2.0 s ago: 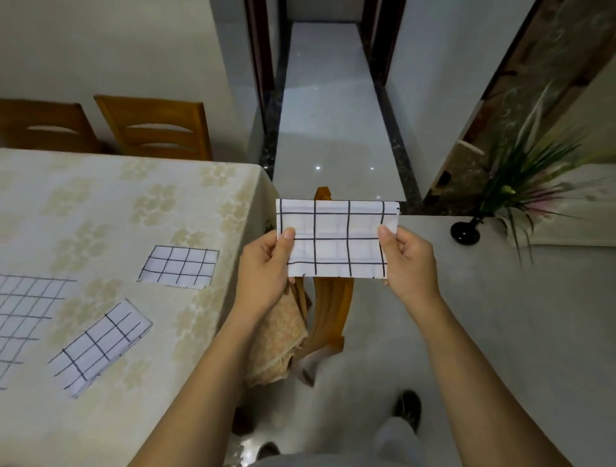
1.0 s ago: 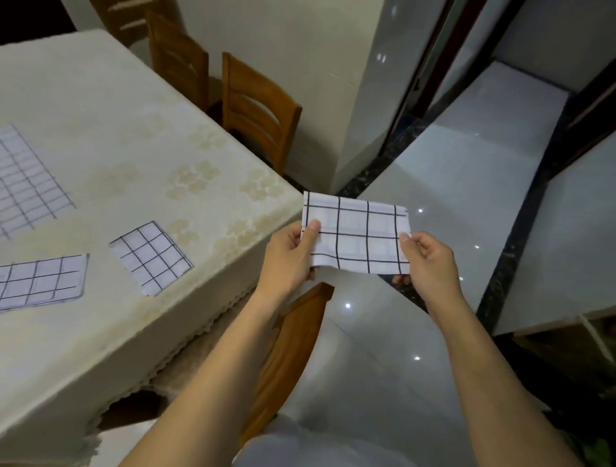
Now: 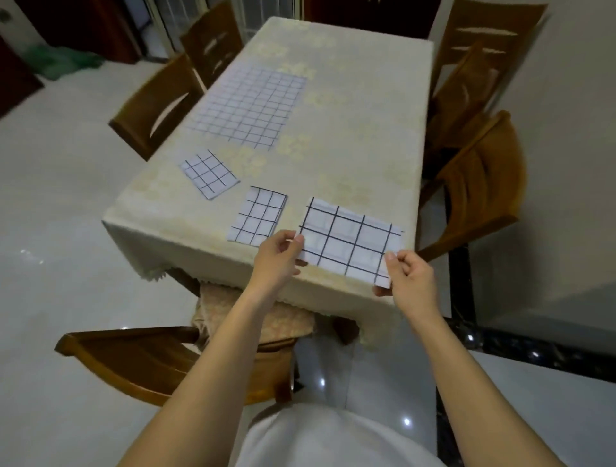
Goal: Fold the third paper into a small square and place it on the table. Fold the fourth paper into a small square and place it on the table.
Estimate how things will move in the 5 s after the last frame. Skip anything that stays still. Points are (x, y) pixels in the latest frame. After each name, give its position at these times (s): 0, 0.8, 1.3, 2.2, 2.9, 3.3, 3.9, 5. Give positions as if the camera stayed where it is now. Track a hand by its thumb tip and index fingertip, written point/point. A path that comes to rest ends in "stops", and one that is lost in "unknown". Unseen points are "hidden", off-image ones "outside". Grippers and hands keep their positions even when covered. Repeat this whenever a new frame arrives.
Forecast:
small folded white grid paper: (348, 242) (314, 226) (316, 231) (312, 231) (314, 235) (314, 235) hidden hidden
left hand: (300, 233)/(304, 238) (298, 219)/(296, 227) (294, 223)/(282, 218) (344, 242)/(307, 226) (137, 354)/(110, 350) outside outside outside
right hand: (389, 254)/(386, 268) (358, 224)/(358, 223) (325, 236)/(312, 223) (310, 218)/(293, 212) (192, 276)/(195, 280) outside outside outside

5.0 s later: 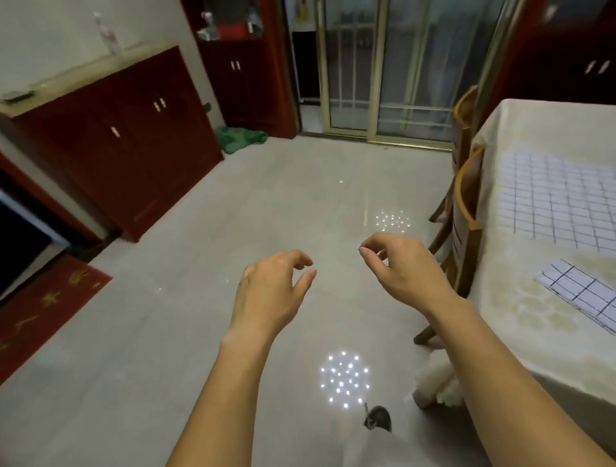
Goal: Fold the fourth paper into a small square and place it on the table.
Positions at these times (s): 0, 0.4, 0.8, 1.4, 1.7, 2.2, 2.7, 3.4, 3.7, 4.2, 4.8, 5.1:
left hand: (312, 267)/(310, 259) (370, 174)/(366, 172) (399, 131)/(399, 130) (424, 78)/(425, 78) (434, 53)/(434, 55) (434, 43)/(434, 44) (459, 18)/(461, 18) (570, 7)/(572, 8) outside outside outside outside
right hand: (360, 248)/(358, 250) (401, 160)/(398, 164) (434, 123)/(432, 129) (449, 75)/(446, 81) (465, 55)/(463, 59) (457, 43)/(455, 45) (479, 19)/(479, 21) (585, 9)/(585, 14) outside outside outside outside

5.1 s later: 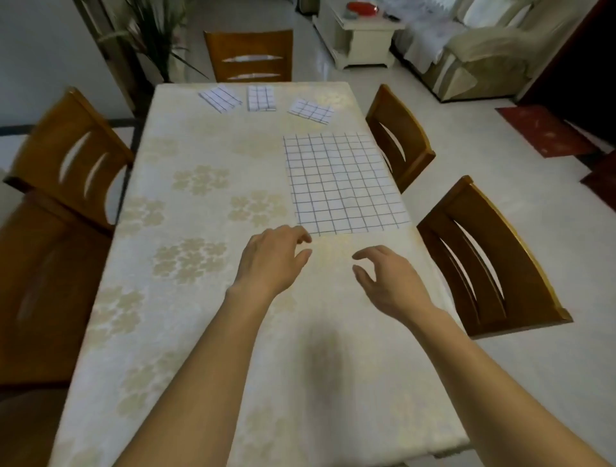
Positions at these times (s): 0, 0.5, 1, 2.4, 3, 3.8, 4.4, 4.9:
large white grid paper sheet: (342, 180) (342, 180) (343, 184) (266, 308) stops
left hand: (309, 244)/(308, 233) (325, 210)/(317, 189) (325, 217)/(315, 199) (252, 324)/(244, 297) (246, 314)/(238, 290) (218, 270)/(211, 245) (209, 314)/(196, 291) (258, 299)/(247, 277)
right hand: (353, 266)/(353, 256) (348, 199)/(358, 183) (343, 214)/(358, 199) (298, 336)/(277, 284) (279, 302)/(292, 269) (263, 263)/(269, 240) (293, 300)/(303, 274) (319, 292)/(345, 268)

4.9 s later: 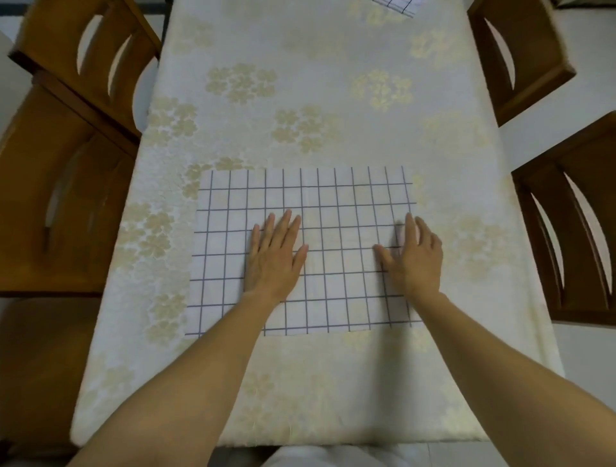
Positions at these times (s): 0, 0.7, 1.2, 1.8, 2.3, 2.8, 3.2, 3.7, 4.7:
large white grid paper sheet: (306, 248) (309, 247) (268, 254) (251, 252) stops
left hand: (303, 244)/(292, 214) (315, 239)/(301, 207) (242, 210)/(243, 200) (208, 243)/(199, 236) (201, 261)/(180, 233) (195, 260)/(183, 233) (196, 261)/(194, 236) (199, 262)/(196, 238) (202, 264)/(197, 239)
right hand: (376, 245)/(411, 219) (414, 229)/(413, 249) (306, 203)/(311, 184) (223, 256)/(232, 215) (221, 259)/(230, 216) (215, 256)/(223, 216) (286, 219)/(295, 191) (293, 239)/(299, 204) (293, 226)/(297, 200)

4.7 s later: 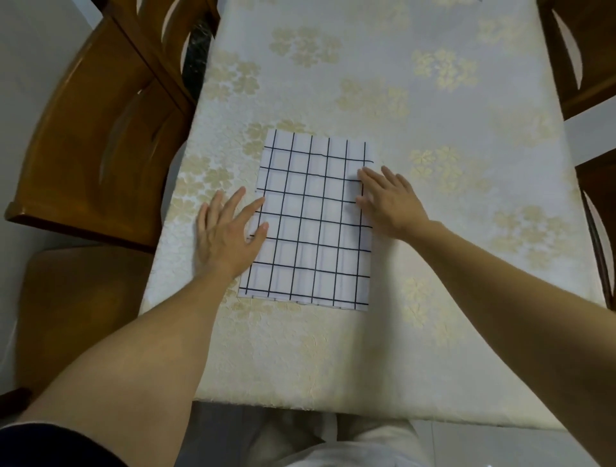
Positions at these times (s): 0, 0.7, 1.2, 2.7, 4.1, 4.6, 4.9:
large white grid paper sheet: (311, 217) (310, 215) (308, 215) (340, 219) (340, 219) stops
left hand: (263, 223)/(257, 199) (260, 221)/(253, 193) (258, 220)/(248, 196) (334, 188)/(333, 161) (332, 209)/(322, 171) (334, 213)/(322, 176) (337, 219)/(324, 177)
right hand: (360, 195)/(363, 170) (357, 211)/(369, 214) (362, 203)/(366, 210) (334, 205)/(351, 174) (423, 213)/(443, 204) (410, 217)/(407, 225) (413, 200)/(416, 217)

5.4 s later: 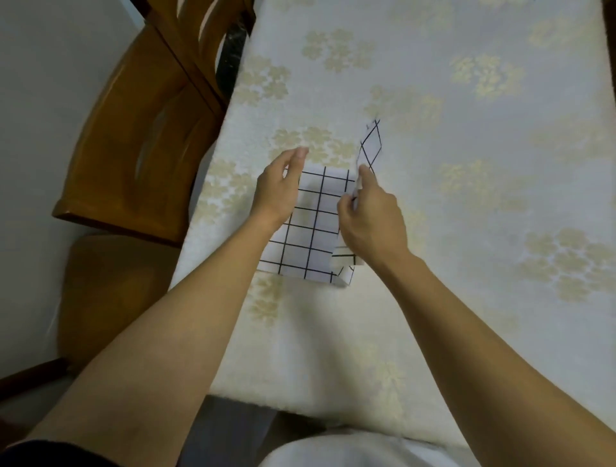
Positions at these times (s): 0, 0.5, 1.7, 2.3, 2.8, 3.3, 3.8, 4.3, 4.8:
large white grid paper sheet: (322, 223) (311, 221) (309, 220) (307, 219) (310, 220) (307, 219) (304, 219) (309, 219) (311, 223)
left hand: (300, 149)/(308, 152) (285, 194)/(285, 193) (346, 241)/(340, 207) (356, 258)/(349, 215) (333, 196)/(328, 171) (291, 175)/(279, 141) (343, 258)/(323, 215) (336, 238)/(327, 206) (341, 216)/(350, 207)
right hand: (348, 193)/(361, 162) (314, 208)/(330, 168) (361, 221)/(357, 196) (362, 194)/(362, 171) (350, 199)/(356, 171) (350, 199)/(357, 170) (349, 201)/(356, 171) (374, 186)/(377, 166) (391, 181)/(381, 180)

